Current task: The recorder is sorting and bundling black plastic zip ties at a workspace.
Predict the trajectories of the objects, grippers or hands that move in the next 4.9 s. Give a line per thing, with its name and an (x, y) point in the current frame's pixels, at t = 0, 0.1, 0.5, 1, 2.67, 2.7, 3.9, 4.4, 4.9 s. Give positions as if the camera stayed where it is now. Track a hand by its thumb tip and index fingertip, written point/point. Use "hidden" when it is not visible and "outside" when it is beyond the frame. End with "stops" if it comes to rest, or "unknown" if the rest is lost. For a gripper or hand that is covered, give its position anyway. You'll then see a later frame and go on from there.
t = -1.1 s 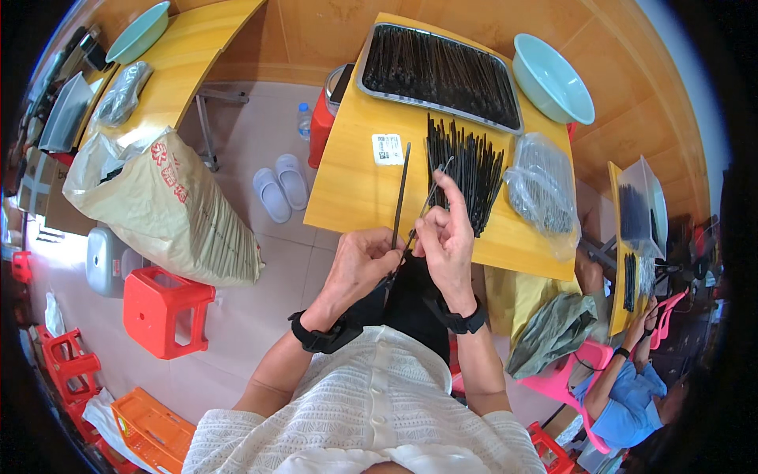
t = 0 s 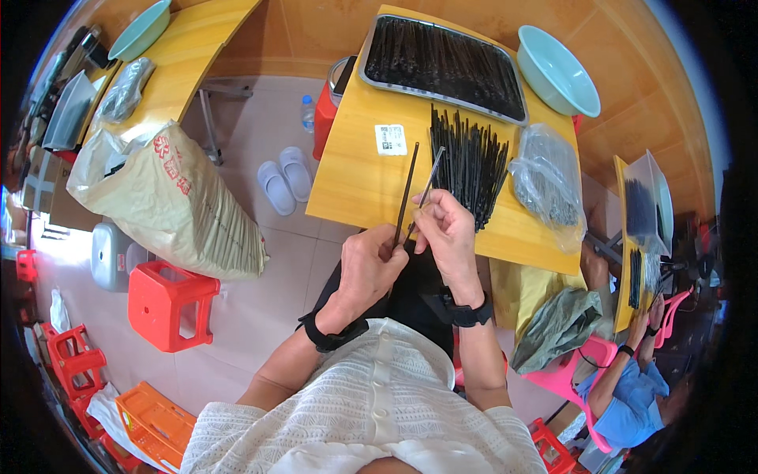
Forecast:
black hinged plastic strip with metal wire: (405, 211) (403, 210) (409, 214) (409, 215) (500, 71) (504, 72) hidden hidden hidden
left hand: (397, 246)/(396, 244) (397, 245)/(394, 246) (395, 244)/(395, 244) (406, 253)/(412, 249) (386, 168)/(379, 167) (386, 168)/(379, 167) (377, 164)/(374, 165) stops
right hand: (415, 213)/(416, 203) (413, 217)/(413, 204) (410, 215)/(414, 204) (410, 214)/(409, 197) (493, 80)/(500, 89) (498, 77)/(504, 87) unknown

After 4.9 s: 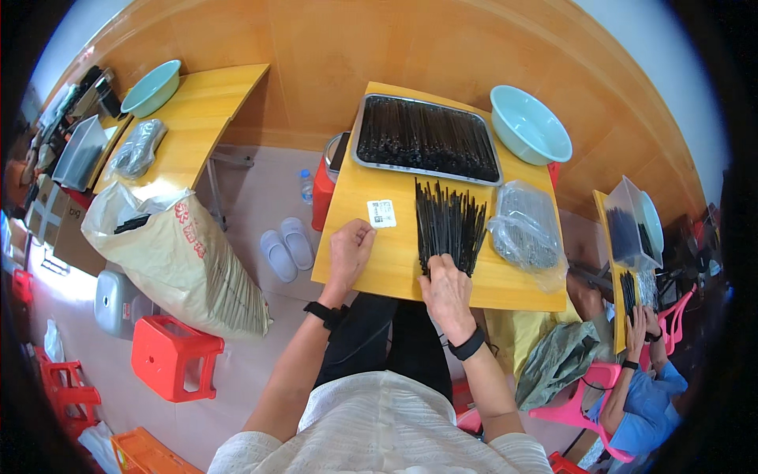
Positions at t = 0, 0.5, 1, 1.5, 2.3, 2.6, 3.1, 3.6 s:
black hinged plastic strip: hidden hidden hidden hidden (453, 280) (461, 285) (472, 289) (462, 286)
left hand: (372, 232)/(368, 233) (374, 229)/(370, 228) (373, 231)/(370, 230) (371, 230)/(368, 229) outside outside outside outside
right hand: (421, 278)/(430, 269) (439, 277)/(444, 275) (433, 284)/(440, 281) (453, 290)/(456, 291) (469, 295)/(465, 284) (477, 302)/(472, 289) (495, 313)/(490, 305) (486, 309)/(481, 302)

